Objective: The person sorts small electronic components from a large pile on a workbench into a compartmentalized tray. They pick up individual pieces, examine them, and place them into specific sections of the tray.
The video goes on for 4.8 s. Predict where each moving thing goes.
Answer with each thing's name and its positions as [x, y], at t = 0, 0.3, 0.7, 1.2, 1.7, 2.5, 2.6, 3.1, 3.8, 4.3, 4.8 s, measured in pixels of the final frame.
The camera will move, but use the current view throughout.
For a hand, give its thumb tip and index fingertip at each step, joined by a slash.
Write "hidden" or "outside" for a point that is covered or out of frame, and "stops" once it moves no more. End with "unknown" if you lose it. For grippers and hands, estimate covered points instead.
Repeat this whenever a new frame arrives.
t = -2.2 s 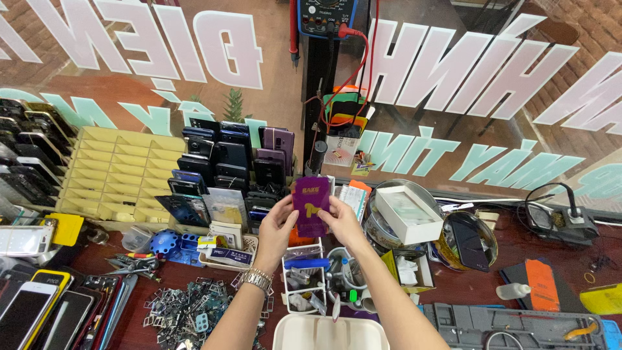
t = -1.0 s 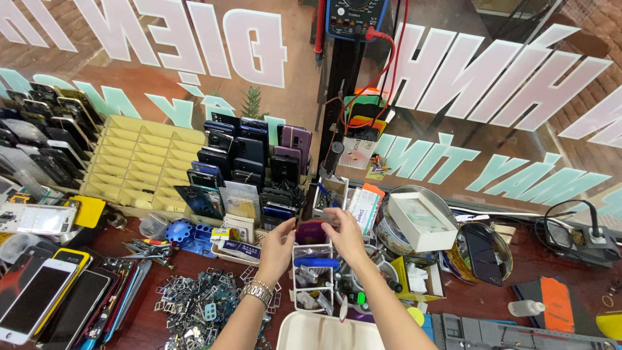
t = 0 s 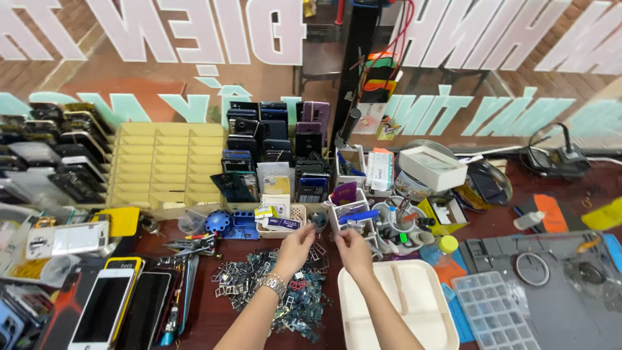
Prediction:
small black camera lens cover: hidden hidden hidden hidden hidden hidden hidden [271, 286] [344, 283] [373, 281] [374, 277]
left hand: [312, 234]/[311, 225] [338, 242]/[331, 224] [341, 237]/[334, 214] [331, 234]/[323, 214] [312, 234]/[314, 228] [252, 284]/[254, 280] [256, 291]/[258, 284] [273, 280]/[277, 289] [335, 284]/[338, 283] [364, 289]/[366, 282] [322, 270]/[327, 266]
right hand: [337, 236]/[339, 235] [342, 262]/[345, 255] [342, 259]/[341, 252] [329, 262]/[331, 250] [328, 243]/[332, 245] [274, 295]/[275, 281] [271, 295]/[275, 278] [275, 290]/[276, 283] [350, 287]/[348, 283] [376, 281]/[379, 277] [340, 267]/[340, 271]

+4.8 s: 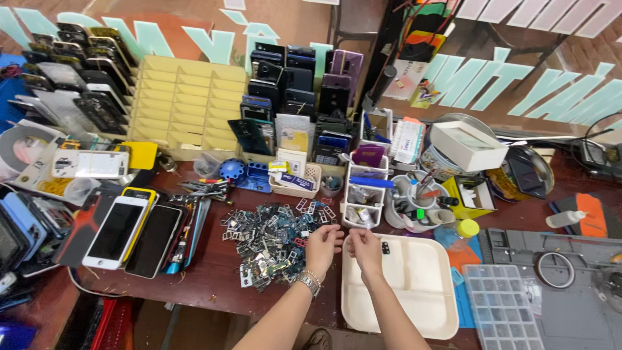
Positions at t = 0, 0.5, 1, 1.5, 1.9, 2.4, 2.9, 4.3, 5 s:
silver multi-lens camera cover: [246, 276] [246, 276] [246, 276] [246, 276] [246, 276] [241, 259] [259, 223] [382, 232] [386, 222]
left hand: [333, 230]/[339, 227] [255, 245]/[254, 244] [255, 265]/[251, 256] [255, 265]/[248, 253] [256, 276]/[253, 255] [254, 252]/[250, 245] [268, 213]/[268, 207] [372, 223]/[375, 218] [378, 212]/[380, 209]
right hand: [352, 230]/[351, 235] [272, 269]/[272, 256] [265, 267]/[265, 252] [276, 248]/[279, 243] [270, 237]/[274, 231] [267, 240]/[270, 230] [278, 215]/[279, 215] [390, 236]/[388, 233] [393, 226]/[390, 219]

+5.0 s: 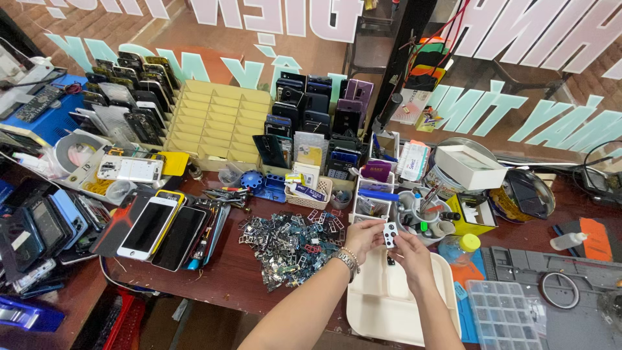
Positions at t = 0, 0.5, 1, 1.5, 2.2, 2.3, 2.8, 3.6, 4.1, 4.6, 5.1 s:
silver multi-lens camera cover: [390, 234] [390, 242] [401, 272] [402, 265] stops
dark oblong phone component: hidden hidden hidden hidden hidden hidden hidden hidden hidden [323, 264] [362, 306]
left hand: [383, 226]/[385, 223] [382, 233]/[382, 232] [383, 268]/[387, 265] [389, 272]/[391, 264] [382, 248]/[384, 248] [372, 245]/[375, 246] [299, 239]/[299, 235] [274, 251]/[275, 246] [278, 249]/[279, 245] [321, 264]/[323, 263] [354, 301]/[352, 299]
right hand: [397, 239]/[395, 234] [397, 246]/[395, 244] [408, 275]/[410, 271] [407, 269]/[410, 260] [385, 251]/[386, 250] [374, 251]/[375, 250] [307, 247]/[309, 240] [285, 261]/[290, 248] [296, 252]/[300, 250] [330, 264]/[328, 262] [369, 308]/[370, 304]

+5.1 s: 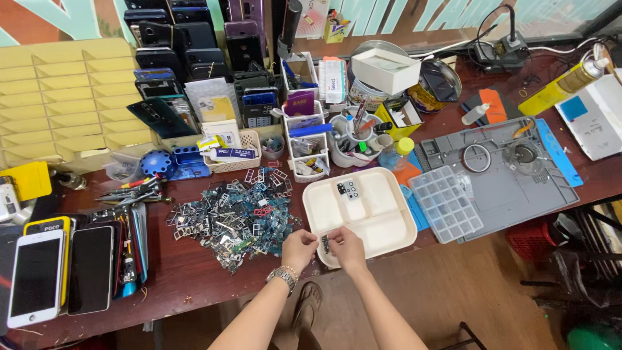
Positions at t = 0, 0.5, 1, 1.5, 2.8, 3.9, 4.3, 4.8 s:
red SIM tray: [262, 211] [262, 211] [269, 207] [274, 203] [365, 188] [364, 183] stops
left hand: [317, 242]/[315, 241] [291, 230]/[291, 229] [247, 228]/[248, 225] [271, 210]/[272, 211] [360, 205]/[359, 192] [238, 212]/[240, 210] [207, 221]/[207, 217] [243, 210]/[244, 206]
right hand: [332, 242]/[332, 238] [305, 226]/[306, 223] [263, 216]/[260, 209] [278, 206]/[274, 204] [366, 189]/[366, 187] [265, 207]/[266, 198] [245, 215]/[250, 204] [253, 212]/[254, 212]

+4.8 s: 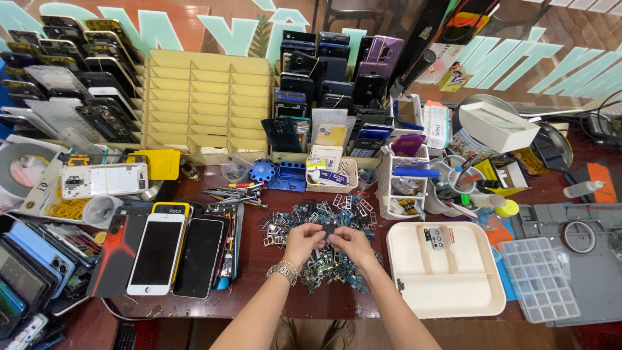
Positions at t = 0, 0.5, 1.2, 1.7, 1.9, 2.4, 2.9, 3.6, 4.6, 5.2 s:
black camera lens frame: [328, 231] [338, 233] [427, 241] stops
left hand: [323, 233]/[323, 229] [332, 234]/[334, 226] [407, 247]/[408, 242] [421, 244]/[421, 241] [421, 237]/[421, 234] [388, 216]/[388, 216] [325, 215]/[324, 215] [300, 221]/[291, 214] [301, 227]/[301, 224] [330, 219]/[325, 218]
right hand: [331, 237]/[331, 237] [346, 232]/[343, 227] [431, 244]/[431, 241] [433, 242]/[433, 237] [433, 235]/[434, 231] [395, 215]/[396, 216] [335, 222]/[335, 217] [304, 238]/[300, 218] [317, 218]/[317, 215] [337, 222]/[334, 217]

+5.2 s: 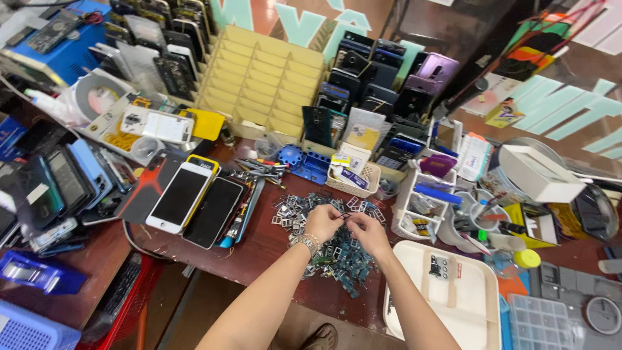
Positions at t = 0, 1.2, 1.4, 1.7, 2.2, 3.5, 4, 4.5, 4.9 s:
dark SIM tray: hidden [359, 224] [356, 229] [357, 229] [353, 225] [388, 261] [400, 272] [455, 273] [459, 266]
dark SIM tray: hidden [363, 227] [361, 232] [361, 232] [357, 229] [417, 264] [405, 285] hidden hidden
left hand: [342, 220]/[338, 217] [356, 220]/[358, 219] [357, 223]/[357, 221] [357, 227]/[358, 224] [355, 223]/[355, 221] [382, 254]/[383, 249] [398, 262]/[399, 257] [448, 273]/[448, 272] [456, 272]/[456, 271]
right hand: [349, 224]/[347, 220] [369, 223]/[364, 219] [365, 226]/[363, 222] [364, 227]/[364, 225] [360, 227]/[360, 222] [418, 266]/[417, 261] [415, 270]/[411, 267] [456, 280]/[457, 275] [462, 270]/[465, 268]

